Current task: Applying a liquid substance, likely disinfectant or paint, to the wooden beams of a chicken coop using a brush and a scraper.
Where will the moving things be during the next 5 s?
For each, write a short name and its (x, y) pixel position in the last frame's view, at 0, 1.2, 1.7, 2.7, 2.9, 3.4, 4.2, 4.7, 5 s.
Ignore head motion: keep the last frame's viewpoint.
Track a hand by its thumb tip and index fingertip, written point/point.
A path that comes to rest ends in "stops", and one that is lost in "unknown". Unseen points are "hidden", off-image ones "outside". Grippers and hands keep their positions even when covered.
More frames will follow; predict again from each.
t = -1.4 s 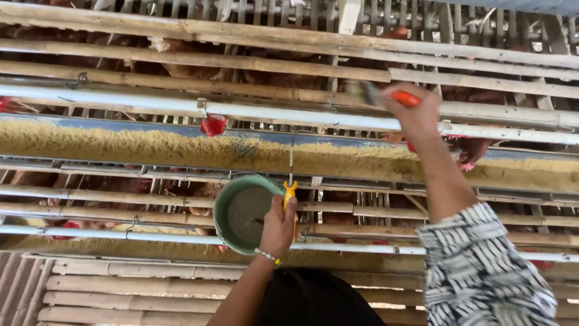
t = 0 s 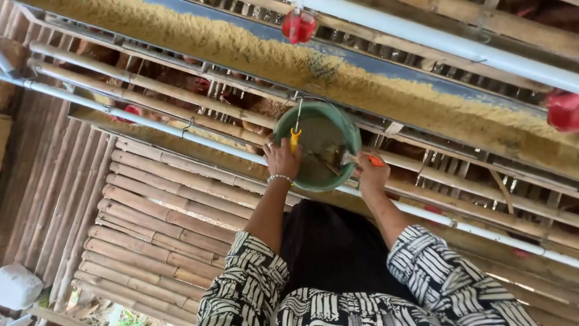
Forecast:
paintbrush with orange handle: (360, 159) (487, 225) (533, 219) outside outside outside outside outside outside
paint roller frame with yellow handle: (296, 135) (419, 188) (471, 192) (488, 229) (495, 234) (479, 232) (491, 233) (502, 241) (509, 235)
green plastic bucket: (318, 146) (456, 206) (503, 207) (523, 216) stops
left hand: (301, 149)/(287, 146) (421, 208)/(412, 199) (482, 211)/(463, 201) (499, 251)/(475, 240) (509, 255)/(482, 243) (483, 246)/(464, 241) (497, 249)/(478, 243) (510, 257)/(493, 248) (517, 253)/(500, 245)
right hand: (359, 154)/(361, 153) (485, 220)/(485, 220) (532, 216)/(530, 214) outside outside outside outside outside outside

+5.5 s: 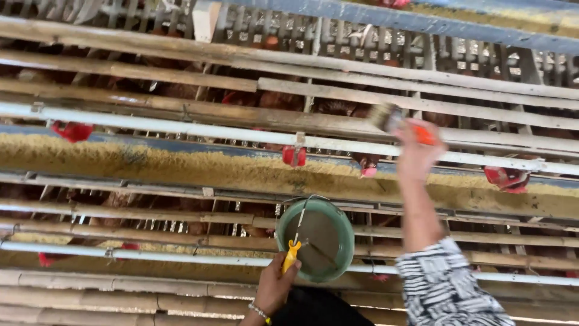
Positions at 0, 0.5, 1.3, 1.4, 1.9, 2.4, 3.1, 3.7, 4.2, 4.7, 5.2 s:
paintbrush with orange handle: (404, 126) (450, 138) (485, 141) (503, 146) (526, 146) (481, 150) (508, 150) (492, 152) (470, 145) (498, 143) (430, 134)
paint roller frame with yellow handle: (294, 246) (315, 242) (371, 225) (381, 225) (432, 206) (422, 213) (398, 223) (384, 240) (393, 223) (382, 198) (335, 188)
left hand: (298, 262)/(293, 259) (322, 256)/(318, 260) (377, 243)/(370, 249) (389, 240)/(381, 245) (443, 224)/(429, 225) (434, 230)/(422, 229) (410, 240)/(402, 240) (396, 258)/(389, 258) (403, 240)/(395, 246) (391, 215)/(383, 216) (339, 199)/(339, 203)
right hand: (400, 123)/(403, 120) (443, 138)/(448, 132) (477, 140)/(484, 136) (494, 143)/(503, 140) (519, 148)/(522, 147) (487, 150)/(485, 150) (497, 151)/(509, 146) (489, 156)/(495, 151) (471, 146)/(476, 143) (487, 144)/(495, 139) (433, 129)/(436, 124)

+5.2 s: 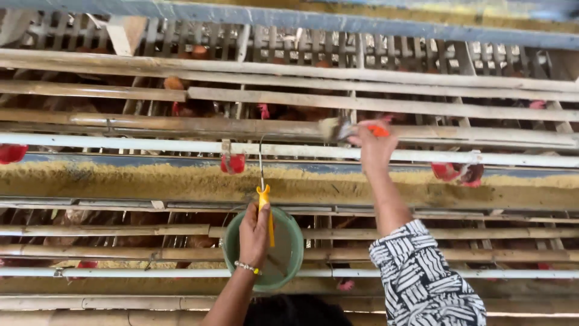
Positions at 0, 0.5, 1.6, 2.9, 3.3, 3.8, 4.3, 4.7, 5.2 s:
paintbrush with orange handle: (355, 130) (300, 136) (230, 137) (192, 128) (262, 123) (288, 130) (282, 136) (236, 128) (258, 132)
paint roller frame with yellow handle: (263, 191) (233, 200) (205, 209) (178, 199) (191, 199) (188, 175) (139, 100) (144, 102) (146, 105)
left hand: (265, 202)/(270, 206) (235, 212)/(240, 212) (208, 222)/(215, 223) (182, 213)/(190, 213) (192, 213)/(197, 212) (188, 188)/(193, 185) (143, 112)/(148, 116) (149, 113)/(153, 120) (149, 114)/(153, 120)
right hand: (357, 124)/(359, 119) (300, 139)/(300, 133) (236, 139)/(232, 132) (199, 136)/(194, 128) (263, 129)/(263, 118) (294, 138)/(294, 131) (287, 139)/(286, 132) (242, 133)/(240, 124) (264, 136)/(264, 128)

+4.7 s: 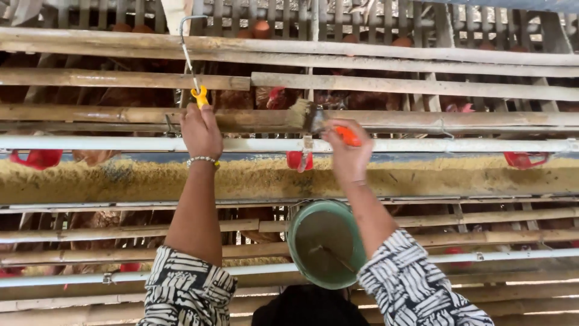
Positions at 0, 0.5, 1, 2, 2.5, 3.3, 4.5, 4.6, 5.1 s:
paintbrush with orange handle: (326, 126) (348, 128) (413, 124) (342, 251) (359, 262) (363, 275) (392, 126) (365, 111) (336, 101)
paint roller frame with yellow handle: (199, 93) (201, 96) (207, 95) (305, 288) (304, 272) (306, 268) (285, 227) (283, 223) (266, 212)
left hand: (207, 107)/(207, 113) (207, 107)/(207, 114) (218, 114)/(214, 115) (308, 300)/(296, 299) (309, 287)/(298, 286) (309, 281)/(300, 273) (290, 244)/(293, 240) (289, 238)/(292, 238) (273, 229)/(276, 233)
right hand: (331, 130)/(332, 121) (354, 132)/(357, 124) (409, 130)/(411, 124) (341, 252)/(340, 247) (363, 271)/(359, 265) (367, 286)/(363, 275) (387, 123)/(400, 119) (366, 113)/(377, 106) (338, 98)/(334, 98)

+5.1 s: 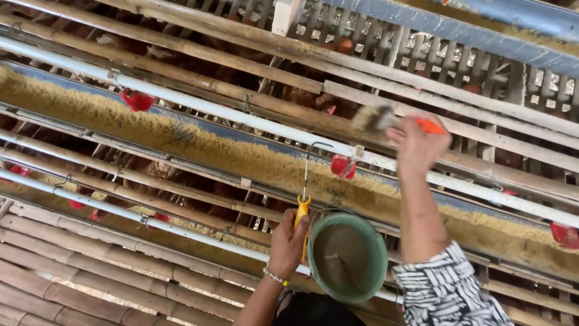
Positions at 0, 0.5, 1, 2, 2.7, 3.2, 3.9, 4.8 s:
paintbrush with orange handle: (398, 122) (422, 127) (451, 151) (403, 152) (388, 145) (422, 162) (512, 184) (507, 184)
paint roller frame with yellow handle: (304, 202) (300, 203) (310, 203) (313, 209) (290, 207) (313, 221) (352, 235) (397, 242)
left hand: (307, 218)/(306, 224) (302, 217)/(303, 222) (310, 218)/(311, 221) (314, 225)/(316, 226) (297, 223)/(298, 223) (316, 236)/(316, 241) (355, 249)/(355, 249) (401, 258)/(396, 260)
right hand: (400, 120)/(398, 119) (424, 121)/(430, 121) (447, 146)/(449, 142) (399, 156)/(406, 152) (381, 150)/(377, 140) (421, 168)/(418, 162) (497, 184)/(512, 177) (503, 179)/(515, 179)

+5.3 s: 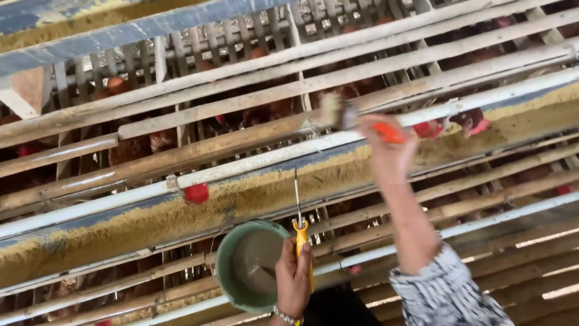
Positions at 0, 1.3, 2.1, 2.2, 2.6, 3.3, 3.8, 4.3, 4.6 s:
paintbrush with orange handle: (360, 121) (359, 118) (402, 132) (385, 168) (281, 260) (273, 291) (276, 285) (277, 294) (279, 282)
paint roller frame with yellow handle: (301, 227) (327, 223) (295, 251) (282, 261) (247, 299) (265, 286) (247, 292) (247, 296) (244, 287)
left hand: (307, 245)/(308, 249) (334, 238)/(333, 248) (302, 268)/(303, 269) (289, 277)/(291, 277) (252, 311)/(249, 311) (268, 298)/(262, 294) (251, 305)/(246, 300) (249, 306)/(246, 305) (247, 300)/(245, 301)
right hand: (364, 126)/(363, 124) (357, 122)/(357, 117) (397, 138)/(397, 131) (386, 173)/(388, 166) (283, 264)/(280, 258) (273, 297)/(270, 291) (280, 288)/(276, 283) (279, 295)/(277, 292) (283, 288)/(280, 279)

